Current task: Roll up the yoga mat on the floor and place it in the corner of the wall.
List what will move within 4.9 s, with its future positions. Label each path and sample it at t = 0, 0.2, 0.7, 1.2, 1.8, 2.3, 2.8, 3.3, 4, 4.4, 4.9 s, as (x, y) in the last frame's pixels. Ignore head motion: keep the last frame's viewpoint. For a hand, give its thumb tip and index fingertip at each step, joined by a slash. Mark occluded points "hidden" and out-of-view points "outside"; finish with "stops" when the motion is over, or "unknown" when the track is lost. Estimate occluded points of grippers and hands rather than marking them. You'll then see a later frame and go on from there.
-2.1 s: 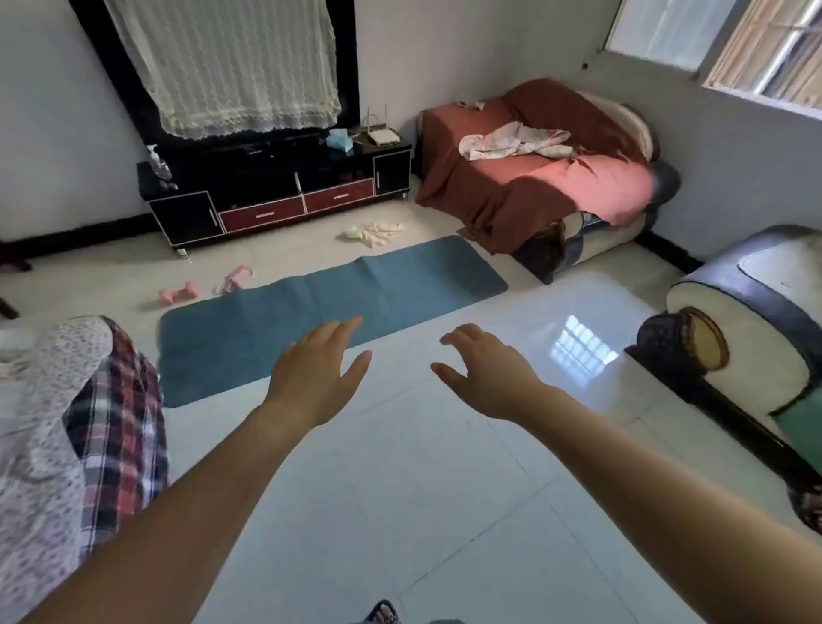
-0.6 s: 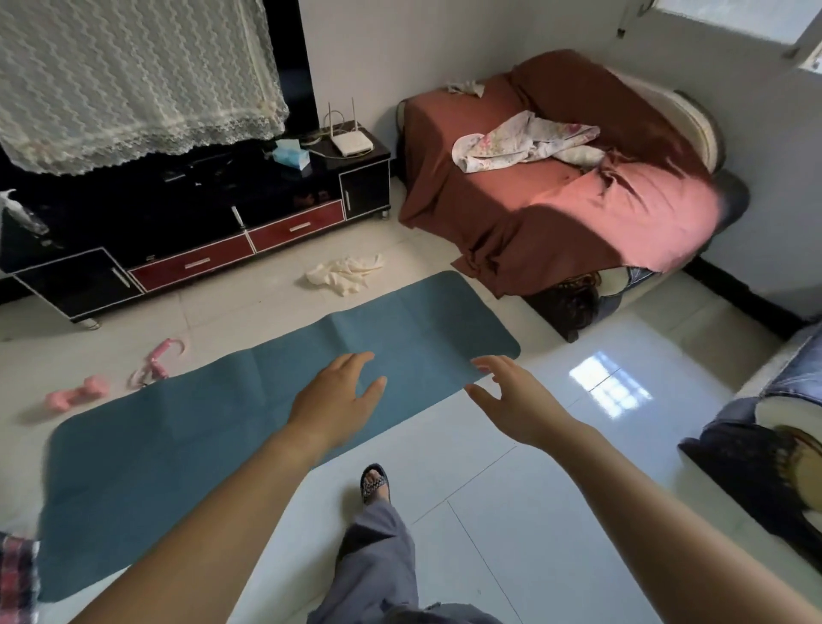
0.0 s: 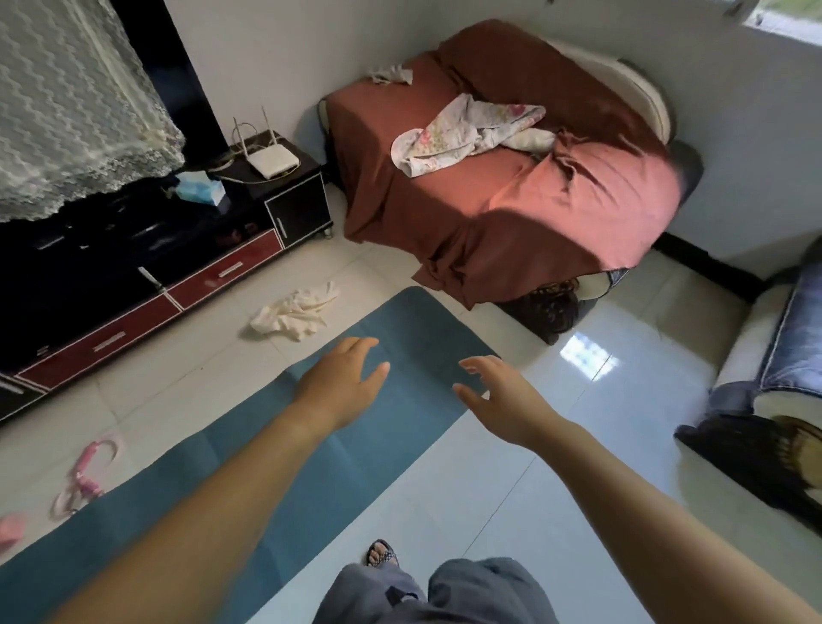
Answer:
blue and green yoga mat: (231, 466) (231, 466) (231, 466) (231, 466) (231, 466) (421, 359) (422, 354) (424, 347) (399, 373) (391, 375) (365, 384)
left hand: (384, 359)/(376, 335) (414, 328)/(406, 308) (476, 265)/(463, 257) (504, 244)/(497, 240) (477, 320)/(474, 314) (469, 349)/(464, 342) (469, 342)/(467, 332) (469, 335)/(469, 334) (447, 357)/(444, 350) (436, 357)/(432, 345) (416, 364)/(407, 350)
right hand: (454, 381)/(458, 357) (470, 347)/(474, 328) (523, 262)/(521, 256) (535, 263)/(534, 263) (493, 334)/(496, 331) (485, 355)/(492, 349) (487, 349)/(488, 343) (484, 346)/(479, 342) (452, 355)/(454, 351) (445, 366)/(449, 352) (428, 371)/(436, 353)

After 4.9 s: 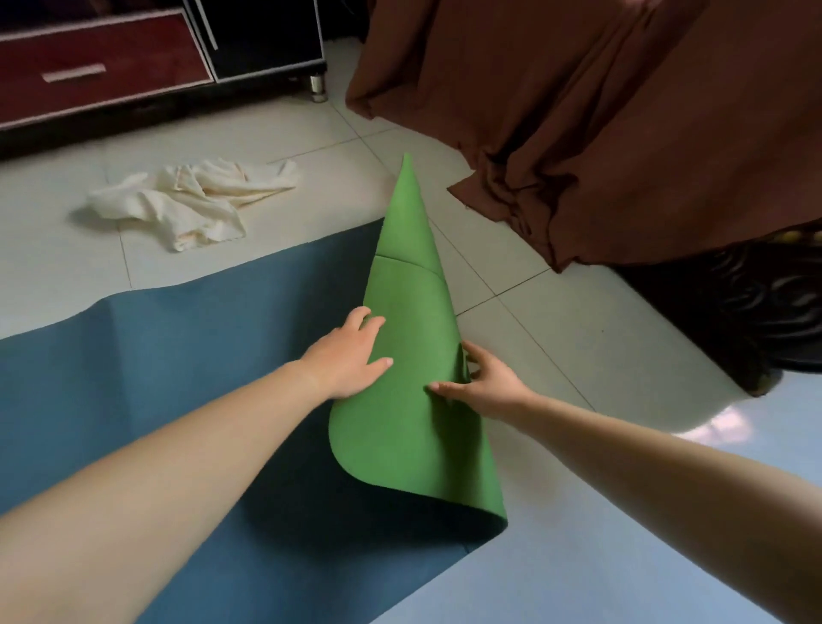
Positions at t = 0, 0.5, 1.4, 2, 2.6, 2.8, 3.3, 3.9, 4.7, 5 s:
blue and green yoga mat: (218, 380) (177, 346) (223, 425) (271, 436) (257, 425) (264, 422) (258, 430) (222, 440) (159, 482) (116, 528)
left hand: (394, 357)/(383, 312) (381, 327)/(347, 276) (387, 399)/(329, 390) (426, 403)/(381, 385) (469, 382)/(395, 396) (469, 397)/(401, 395) (468, 394)/(396, 394) (420, 403)/(371, 398) (343, 497)/(298, 503) (296, 553)/(249, 553)
right hand: (426, 388)/(461, 340) (418, 346)/(430, 302) (406, 379)/(349, 335) (481, 356)/(401, 342) (442, 368)/(376, 366) (453, 361)/(385, 359) (443, 352)/(385, 365) (414, 352)/(352, 347) (339, 421)/(278, 407) (298, 458)/(240, 438)

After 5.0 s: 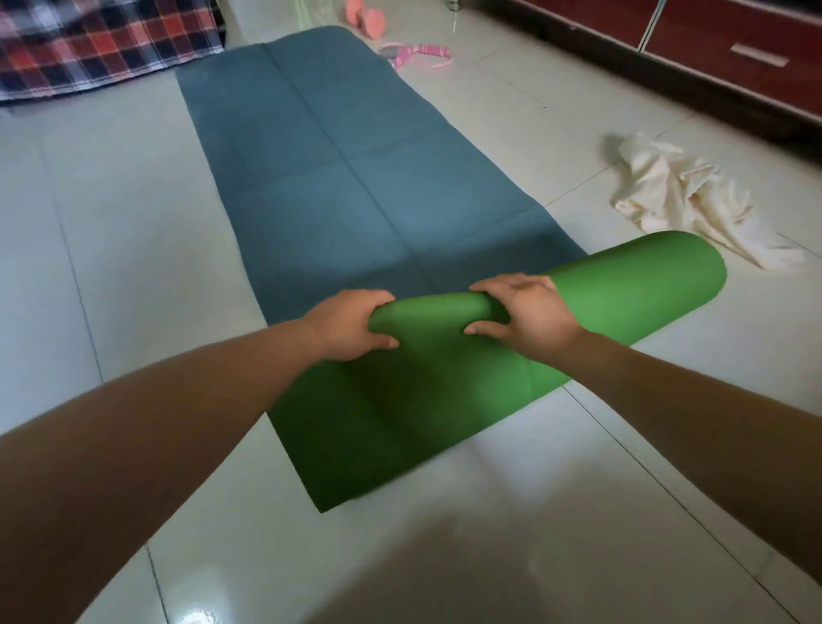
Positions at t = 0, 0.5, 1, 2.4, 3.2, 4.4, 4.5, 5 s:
blue and green yoga mat: (405, 244) (354, 250) (369, 259) (391, 286) (385, 290) (376, 264) (373, 261) (362, 255)
left hand: (401, 344)/(398, 315) (345, 384)/(353, 356) (332, 373)/(328, 335) (374, 390)/(370, 344) (373, 402)/(358, 321) (345, 346)/(337, 294) (341, 346)/(333, 290) (340, 358)/(324, 297)
right hand: (464, 329)/(471, 285) (403, 365)/(413, 324) (389, 349)/(389, 306) (433, 414)/(415, 354) (411, 360)/(411, 314) (394, 349)/(379, 283) (389, 338)/(376, 274) (384, 330)/(378, 271)

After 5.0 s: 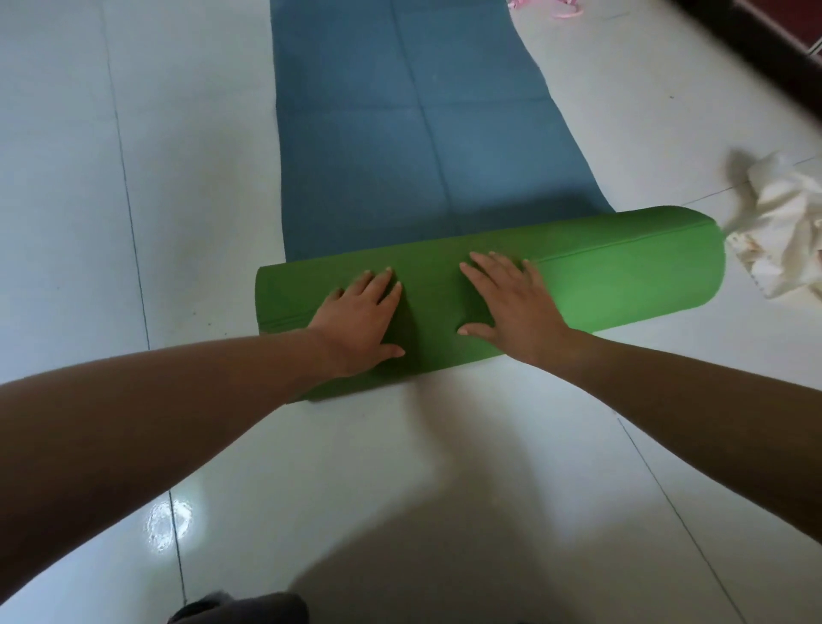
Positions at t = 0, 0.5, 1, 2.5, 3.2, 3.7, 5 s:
blue and green yoga mat: (456, 238) (433, 219) (443, 195) (427, 134) (453, 98) (442, 81) (436, 41)
left hand: (407, 348)/(401, 274) (409, 335)/(395, 263) (404, 294)/(397, 232) (398, 225)/(406, 152) (406, 176)/(399, 111) (390, 144)/(405, 79) (404, 87)/(391, 32)
right hand: (459, 327)/(466, 259) (451, 348)/(463, 269) (466, 328)/(466, 256) (441, 197)/(445, 148) (436, 141)/(439, 98) (429, 120)/(435, 85) (424, 65)/(420, 30)

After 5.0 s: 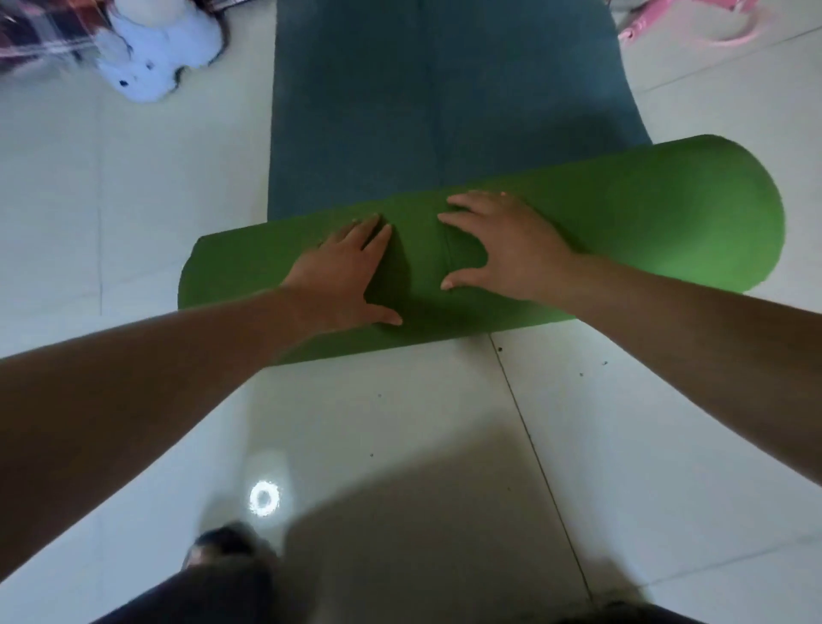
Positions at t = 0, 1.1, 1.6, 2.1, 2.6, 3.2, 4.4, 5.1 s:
blue and green yoga mat: (462, 232) (382, 143) (405, 92) (439, 44) (386, 12) outside outside outside
left hand: (405, 319)/(390, 216) (367, 200)/(373, 108) (345, 179)/(343, 106) (336, 88)/(336, 38) (349, 49)/outside (324, 34)/outside outside outside
right hand: (438, 285)/(439, 205) (416, 193)/(426, 121) (403, 117)/(411, 59) (385, 92)/(390, 19) (412, 77)/(423, 8) (391, 26)/outside outside outside

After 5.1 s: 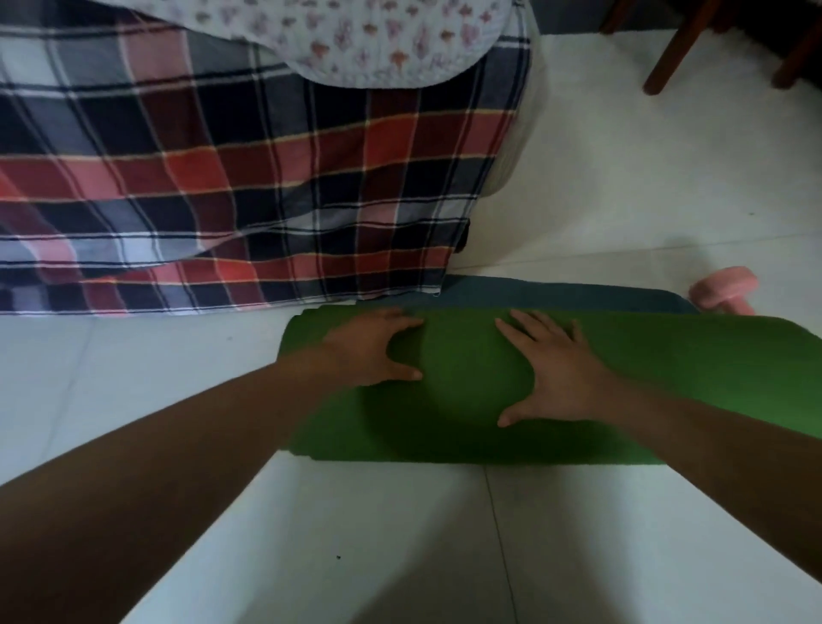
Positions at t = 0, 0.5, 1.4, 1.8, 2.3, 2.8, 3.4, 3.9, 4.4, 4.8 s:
blue and green yoga mat: (546, 383) (540, 388) (525, 377) (533, 381) (506, 427) (510, 399) (509, 359) (502, 338) (501, 328) (514, 306)
left hand: (423, 373)/(421, 311) (370, 369)/(356, 316) (337, 341)/(302, 311) (337, 350)/(305, 324) (281, 422)/(259, 407) (280, 366)/(251, 330) (392, 379)/(369, 298) (364, 334)/(346, 274) (300, 341)/(242, 317) (310, 301)/(240, 257)
right hand: (496, 425)/(499, 317) (470, 421)/(473, 317) (481, 383)/(483, 304) (486, 382)/(487, 306) (448, 450)/(448, 353) (448, 437)/(445, 347) (446, 328)/(476, 275) (450, 355)/(460, 275) (452, 326)/(465, 261) (455, 320)/(475, 247)

